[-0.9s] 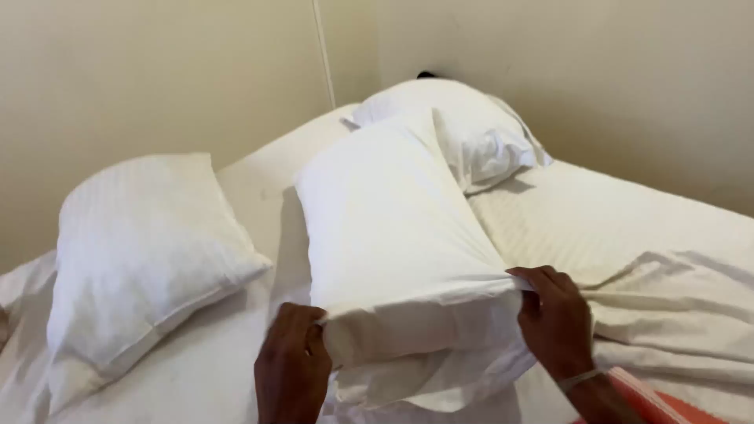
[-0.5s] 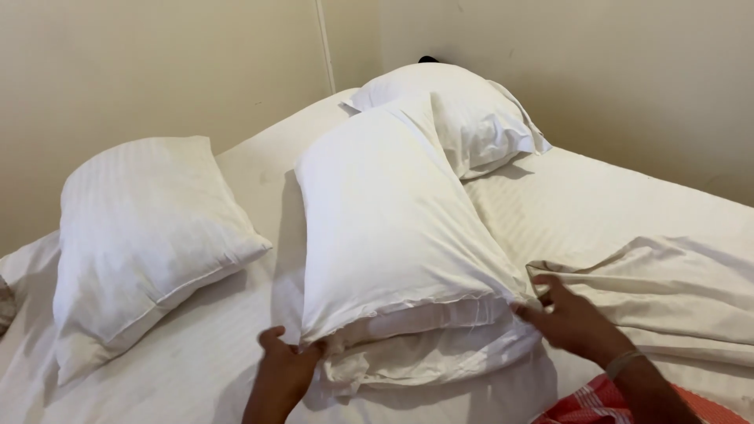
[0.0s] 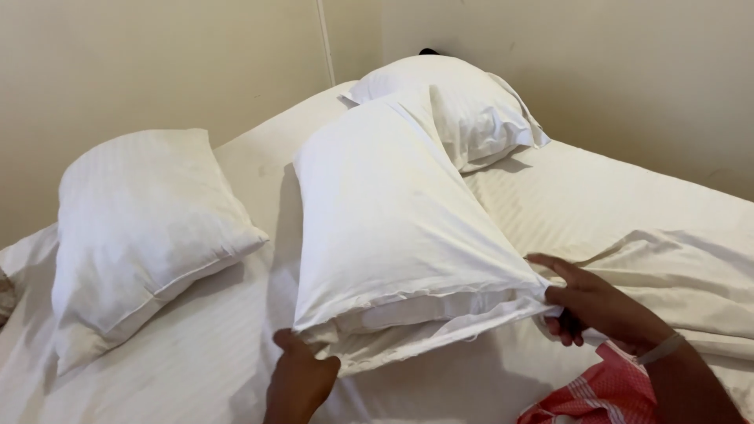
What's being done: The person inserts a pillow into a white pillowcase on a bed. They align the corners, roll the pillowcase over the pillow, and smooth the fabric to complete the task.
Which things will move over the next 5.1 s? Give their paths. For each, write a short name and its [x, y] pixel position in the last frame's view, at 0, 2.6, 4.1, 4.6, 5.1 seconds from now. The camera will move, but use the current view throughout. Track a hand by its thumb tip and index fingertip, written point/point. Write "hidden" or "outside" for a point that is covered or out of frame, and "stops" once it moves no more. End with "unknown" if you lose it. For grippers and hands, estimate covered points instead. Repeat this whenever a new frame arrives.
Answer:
plain white cased pillow: [395, 230] [372, 181] [383, 111] stops
striped white bare pillow: [147, 233] [147, 233] [132, 196] [375, 268] [470, 312]
left hand: [329, 362]/[284, 336] [310, 135]/[261, 102] [190, 239]/[187, 210] [316, 263]/[328, 224] [362, 284]/[340, 252]
right hand: [543, 291]/[528, 276] [467, 198]/[486, 168] unknown

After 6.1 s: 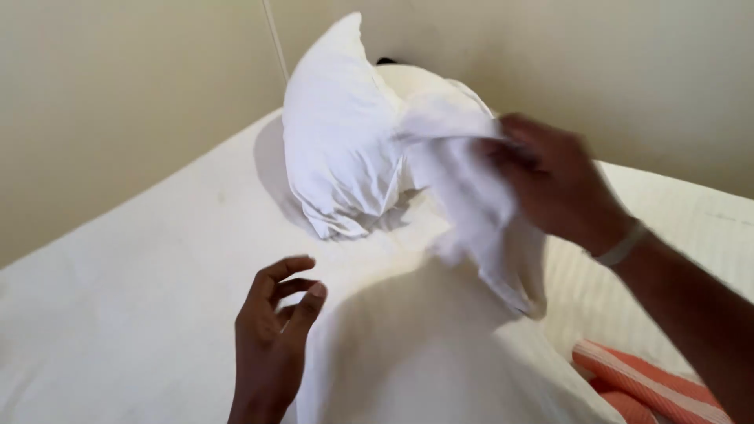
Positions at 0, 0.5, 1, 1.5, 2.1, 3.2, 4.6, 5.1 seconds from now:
striped white bare pillow: [442, 353] [442, 353] [442, 353] [442, 353] [442, 353] [412, 327] [411, 336] [409, 328]
white pillowcase: [483, 200] [375, 268] [388, 265] [382, 271] [349, 121] [385, 237] [369, 252] [365, 248]
left hand: [310, 286]/[300, 262] [278, 288]/[266, 277] [304, 289]/[278, 241] [249, 265]/[243, 273] [217, 184]/[217, 152] [278, 282]/[286, 272] [304, 332]/[295, 302] [275, 320]/[265, 301]
right hand: [494, 161]/[489, 144] [468, 271]/[463, 263] [508, 269]/[499, 253] [507, 259]/[497, 236] [501, 117]/[501, 104] [471, 244]/[461, 241] [461, 286]/[448, 254] [461, 261]/[451, 248]

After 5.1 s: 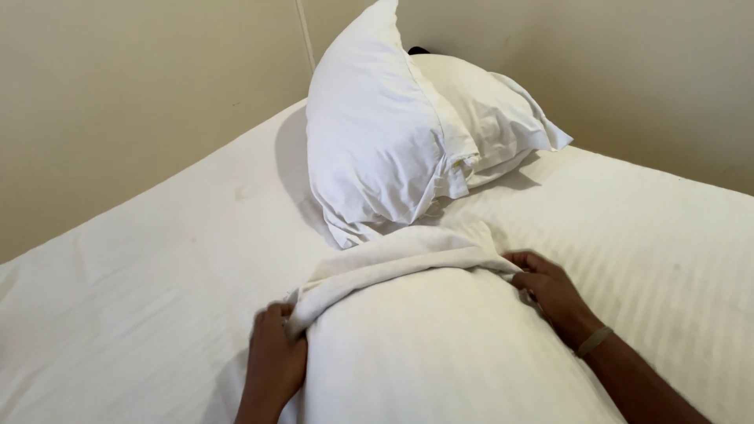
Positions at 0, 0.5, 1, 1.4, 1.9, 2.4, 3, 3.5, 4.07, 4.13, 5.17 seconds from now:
striped white bare pillow: [448, 351] [455, 348] [446, 352] [445, 363] [451, 357] [446, 352] [457, 374] [455, 377] [448, 350] [455, 350] [450, 345]
white pillowcase: [403, 257] [419, 254] [412, 262] [415, 277] [411, 256] [404, 267] [397, 276] [400, 277] [415, 252] [418, 253] [414, 262]
left hand: [303, 329]/[293, 307] [320, 300]/[319, 274] [328, 353]/[315, 309] [288, 335]/[299, 337] [287, 246]/[275, 244] [328, 299]/[319, 288] [343, 348]/[343, 298] [350, 330]/[336, 306] [327, 340]/[305, 291] [318, 368]/[304, 320] [307, 270]/[290, 263]
right hand: [510, 280]/[498, 263] [525, 261]/[518, 242] [516, 314]/[505, 289] [535, 304]/[518, 294] [502, 210]/[499, 206] [501, 276]/[497, 274] [486, 311]/[471, 282] [493, 293]/[484, 270] [537, 308]/[532, 263] [546, 299]/[539, 257] [563, 250]/[555, 228]

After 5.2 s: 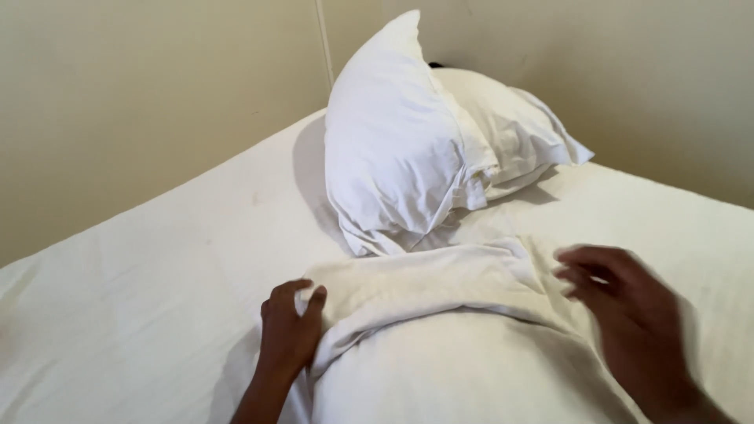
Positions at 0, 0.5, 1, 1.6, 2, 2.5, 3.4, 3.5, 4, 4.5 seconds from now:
striped white bare pillow: [459, 371] [467, 375] [470, 361] [467, 399] [454, 390] [458, 379] [460, 404] [460, 403] [455, 388] [452, 380]
white pillowcase: [424, 285] [425, 285] [430, 277] [418, 301] [425, 303] [418, 275] [412, 294] [413, 292] [424, 294] [415, 281]
left hand: [316, 291]/[299, 283] [379, 340]/[360, 311] [384, 335]/[365, 301] [414, 353]/[382, 326] [318, 377]/[313, 349] [326, 349]/[322, 314] [373, 358]/[358, 308] [372, 357]/[359, 318] [349, 334]/[348, 322] [311, 319]/[298, 303]

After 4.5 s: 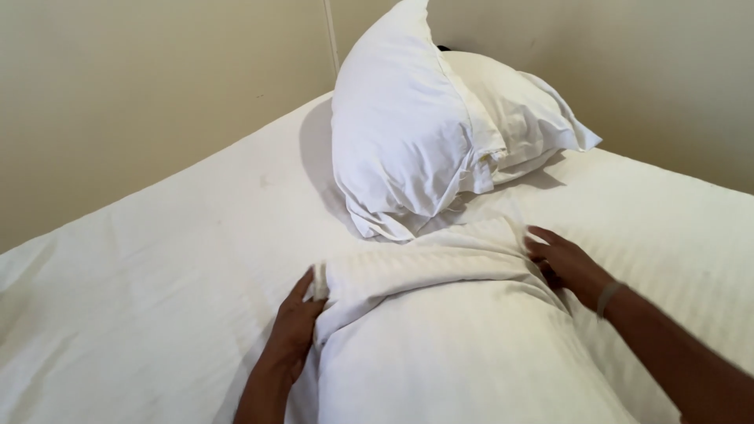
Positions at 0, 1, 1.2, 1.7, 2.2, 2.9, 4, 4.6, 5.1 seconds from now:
striped white bare pillow: [459, 356] [424, 362] [428, 357] [455, 359] [459, 360] [468, 376] [455, 352] [467, 370] [469, 375]
white pillowcase: [426, 259] [423, 283] [427, 278] [428, 258] [425, 269] [429, 287] [422, 252] [422, 260] [431, 270]
left hand: [324, 294]/[311, 278] [304, 250]/[308, 277] [316, 274]/[317, 276] [332, 335]/[317, 282] [336, 367]/[331, 341] [371, 338]/[372, 311] [325, 334]/[311, 308] [386, 323]/[366, 282] [376, 320]/[370, 301]
right hand: [530, 243]/[522, 240] [439, 347]/[415, 327] [449, 335]/[430, 298] [557, 308]/[545, 285] [538, 328]/[523, 294] [509, 310]/[505, 286] [521, 308]/[523, 299] [502, 296]/[506, 273] [522, 292]/[506, 279]

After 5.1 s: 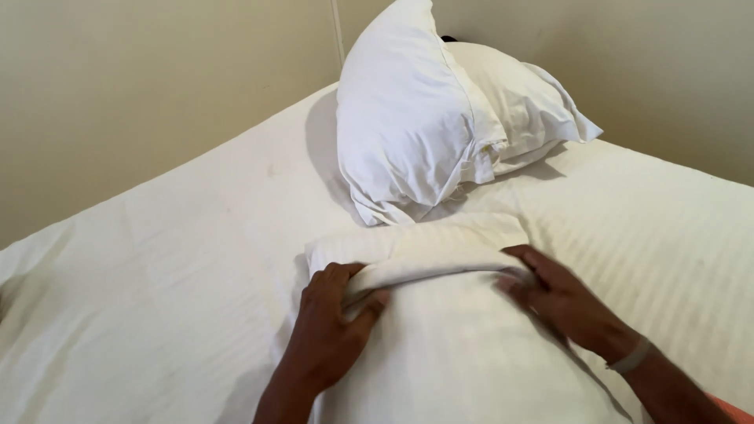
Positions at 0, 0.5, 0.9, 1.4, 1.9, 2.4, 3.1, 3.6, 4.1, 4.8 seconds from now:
striped white bare pillow: [459, 347] [443, 342] [445, 340] [448, 336] [453, 336] [456, 339] [442, 346] [448, 347] [444, 338] [446, 331]
white pillowcase: [424, 250] [420, 253] [419, 250] [420, 244] [427, 244] [429, 252] [429, 255] [430, 257] [429, 256] [431, 271]
left hand: [372, 297]/[367, 280] [345, 300]/[333, 283] [337, 337]/[326, 284] [330, 318]/[323, 295] [358, 283]/[360, 266] [391, 287]/[388, 292] [350, 300]/[357, 273] [330, 340]/[332, 300] [328, 323]/[328, 300] [310, 263]/[308, 289]
right hand: [511, 270]/[496, 259] [527, 280]/[522, 262] [518, 313]/[498, 274] [520, 280]/[521, 269] [502, 273]/[496, 263] [493, 293]/[487, 265] [509, 290]/[507, 260] [529, 322]/[516, 268] [534, 289]/[523, 275] [532, 281]/[510, 268]

